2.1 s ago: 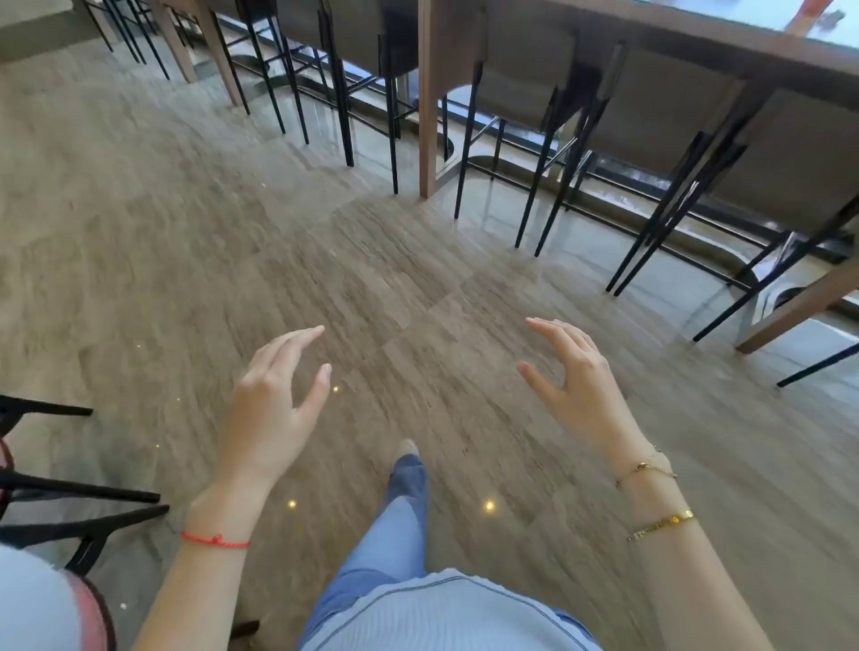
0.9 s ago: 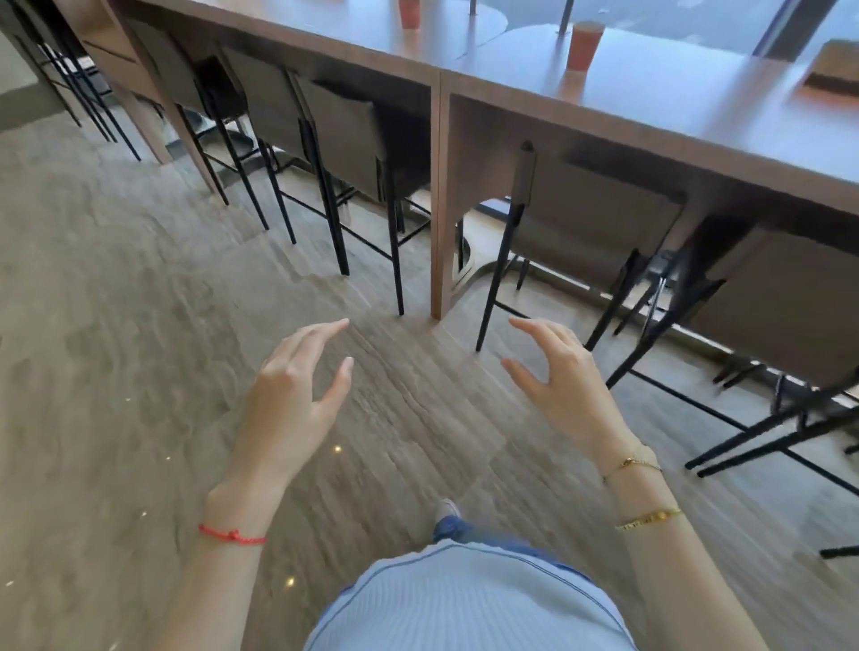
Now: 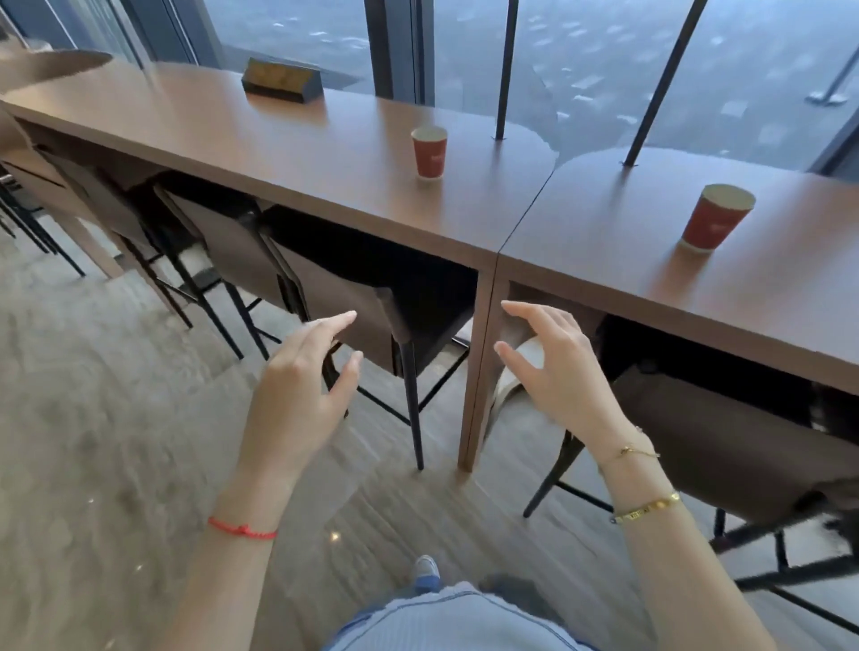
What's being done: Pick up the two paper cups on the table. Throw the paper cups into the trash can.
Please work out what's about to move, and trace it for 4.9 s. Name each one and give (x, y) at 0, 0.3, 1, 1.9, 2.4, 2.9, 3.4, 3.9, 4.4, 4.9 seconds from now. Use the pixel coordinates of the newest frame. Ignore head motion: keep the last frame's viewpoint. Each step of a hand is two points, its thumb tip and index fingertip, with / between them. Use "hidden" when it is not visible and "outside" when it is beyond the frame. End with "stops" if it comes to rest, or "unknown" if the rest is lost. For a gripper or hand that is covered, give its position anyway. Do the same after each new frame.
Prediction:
red paper cup: (429, 152) (429, 152) (430, 148) (507, 168) (594, 197) (603, 204) (614, 269) (668, 466) outside hidden
red paper cup: (715, 217) (715, 217) (715, 217) (715, 217) (715, 217) (725, 226) (749, 352) outside hidden hidden
left hand: (355, 355)/(351, 315) (373, 245)/(370, 216) (443, 163)/(400, 126) (511, 189)/(503, 149) (603, 218)/(590, 176) (616, 228)/(599, 183) (613, 301)/(617, 244) (646, 502)/(690, 444) outside unknown
right hand: (500, 345)/(505, 304) (488, 266)/(497, 237) (505, 176)/(515, 156) (618, 203)/(656, 184) (691, 232)/(773, 215) (699, 232)/(750, 213) (706, 351)/(789, 346) outside unknown

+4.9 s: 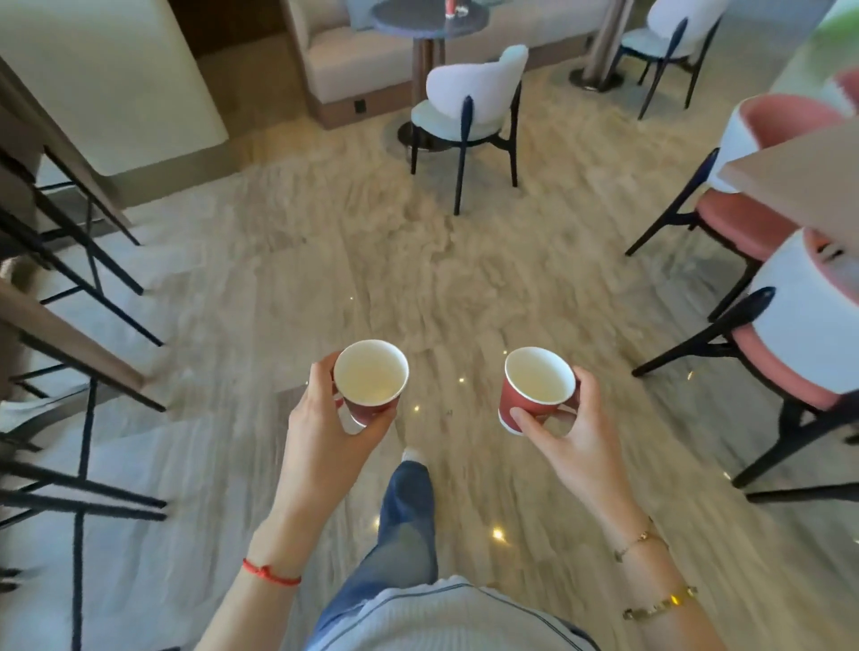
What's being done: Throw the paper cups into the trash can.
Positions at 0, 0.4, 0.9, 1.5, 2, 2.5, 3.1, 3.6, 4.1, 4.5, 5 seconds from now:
red paper cup: (370, 381) (463, 188) (539, 104) (593, 40) outside outside outside outside outside outside outside
red paper cup: (534, 388) (565, 257) (614, 198) (642, 135) (683, 93) (733, 90) (774, 83) (830, 76) outside outside outside
left hand: (399, 410)/(355, 360) (477, 213)/(456, 177) (545, 121)/(535, 96) (598, 52)/(588, 35) (644, 2)/outside outside outside outside outside outside outside
right hand: (511, 415)/(554, 370) (543, 221)/(582, 199) (598, 139)/(631, 120) (637, 64)/(661, 51) (678, 14)/(700, 6) (735, 5)/outside outside outside outside outside outside

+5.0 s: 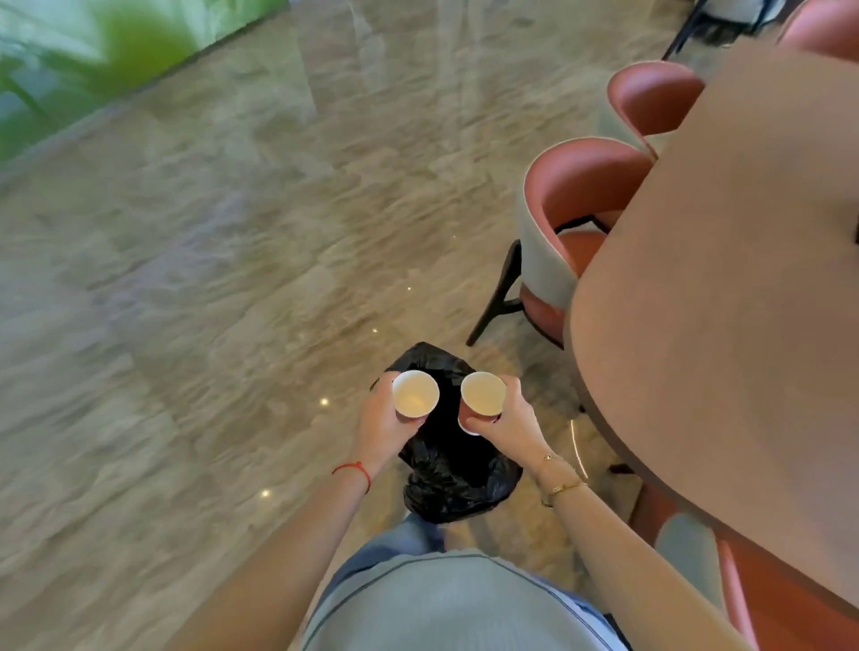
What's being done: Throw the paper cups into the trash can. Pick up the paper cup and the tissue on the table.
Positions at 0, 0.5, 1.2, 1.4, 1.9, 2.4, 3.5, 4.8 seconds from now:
red paper cup: (481, 400) (451, 451) (451, 451) (451, 451) hidden hidden hidden hidden
left hand: (432, 417)/(409, 381) (414, 370)/(415, 341) (492, 402)/(507, 381) (573, 466)/(596, 443) outside unknown
right hand: (463, 419)/(496, 382) (484, 385)/(501, 361) (601, 502)/(638, 475) (679, 634)/(740, 614) outside unknown

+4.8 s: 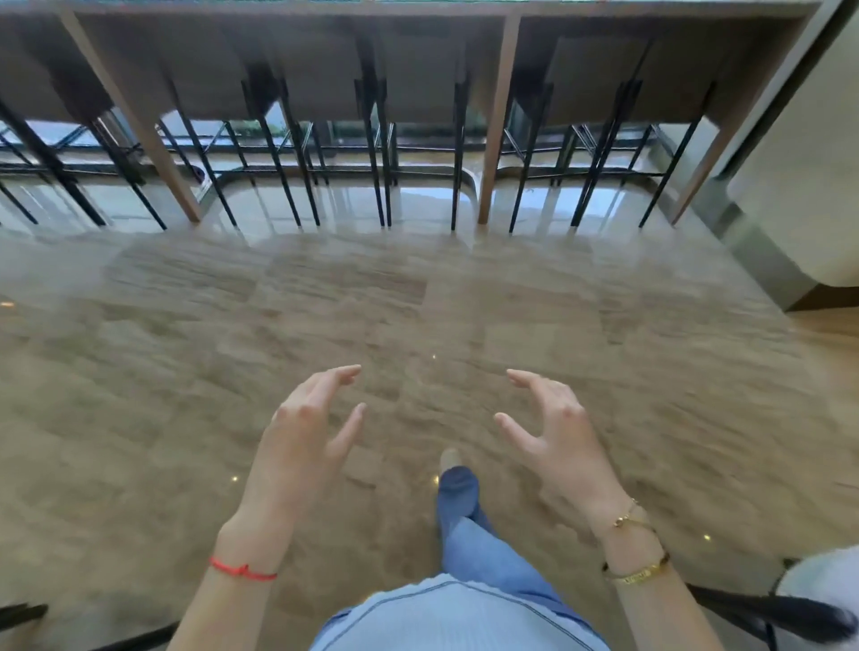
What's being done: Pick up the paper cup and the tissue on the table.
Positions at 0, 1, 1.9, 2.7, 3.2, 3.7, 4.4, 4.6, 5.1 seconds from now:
red paper cup: hidden outside outside outside outside outside outside outside (468, 22)
crumpled white tissue: hidden outside outside outside outside outside (411, 1) (426, 14) (465, 53)
left hand: (361, 412)/(359, 371) (361, 121)/(358, 105) (339, 14)/(337, 4) outside outside outside outside outside (456, 21)/(469, 6)
right hand: (499, 415)/(508, 372) (428, 128)/(431, 113) (386, 20)/(389, 11) outside outside outside outside (424, 12)/(422, 9) (464, 54)/(462, 47)

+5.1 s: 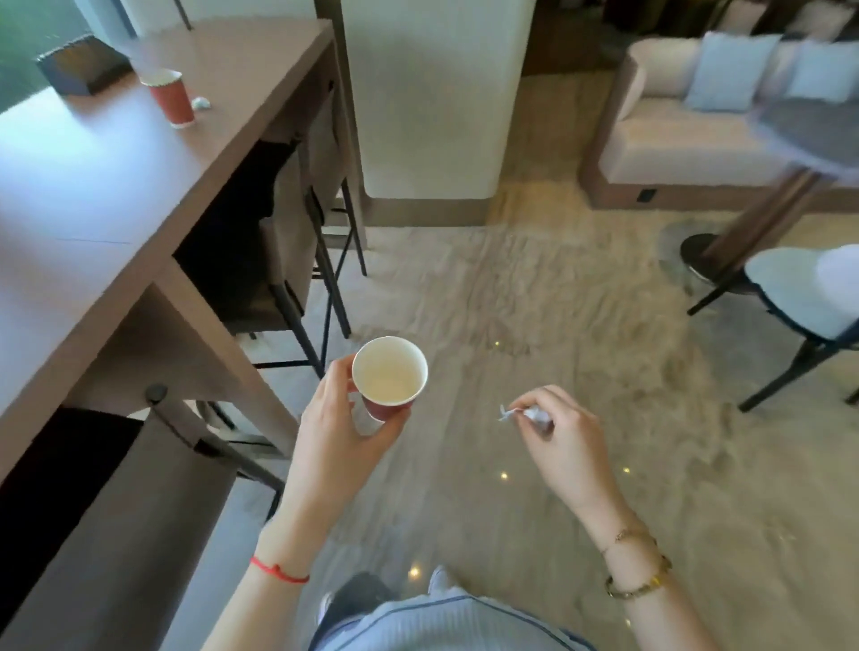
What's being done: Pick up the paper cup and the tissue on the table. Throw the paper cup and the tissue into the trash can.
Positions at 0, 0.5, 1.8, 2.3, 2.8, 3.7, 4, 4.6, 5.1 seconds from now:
red paper cup: (389, 377) (622, 310) outside outside outside outside outside outside outside
crumpled white tissue: (529, 416) (725, 415) outside outside outside outside outside outside outside
left hand: (410, 412)/(371, 360) (635, 339)/(620, 290) outside outside outside outside outside outside outside
right hand: (517, 418)/(515, 417) (707, 409)/(713, 404) outside outside outside outside outside outside outside

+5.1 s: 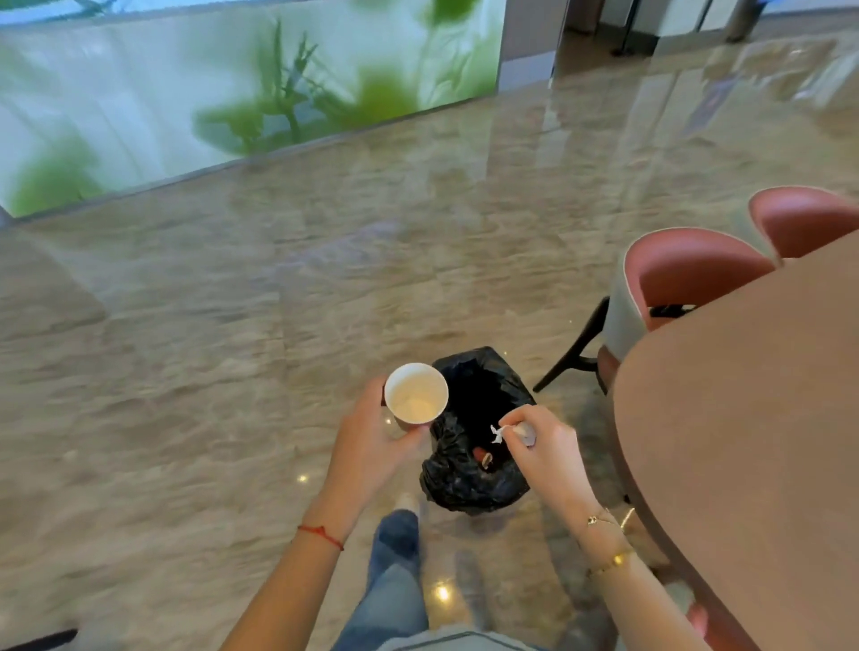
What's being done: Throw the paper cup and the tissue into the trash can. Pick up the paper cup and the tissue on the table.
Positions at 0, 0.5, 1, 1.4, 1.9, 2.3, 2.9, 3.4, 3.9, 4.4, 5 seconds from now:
red paper cup: (415, 396) (457, 313) (466, 334) hidden hidden hidden hidden hidden hidden hidden hidden
crumpled white tissue: (514, 434) (504, 350) (483, 349) hidden hidden hidden hidden hidden hidden hidden hidden
left hand: (433, 425)/(405, 375) (461, 328)/(454, 303) (464, 321)/(464, 298) (451, 298)/(457, 288) (465, 301)/(477, 287) (457, 343)/(480, 332) outside unknown
right hand: (507, 430)/(502, 427) (502, 347)/(501, 344) (510, 342)/(519, 335) (528, 336)/(538, 324) (555, 374)/(579, 360) (498, 472)/(537, 470) outside unknown

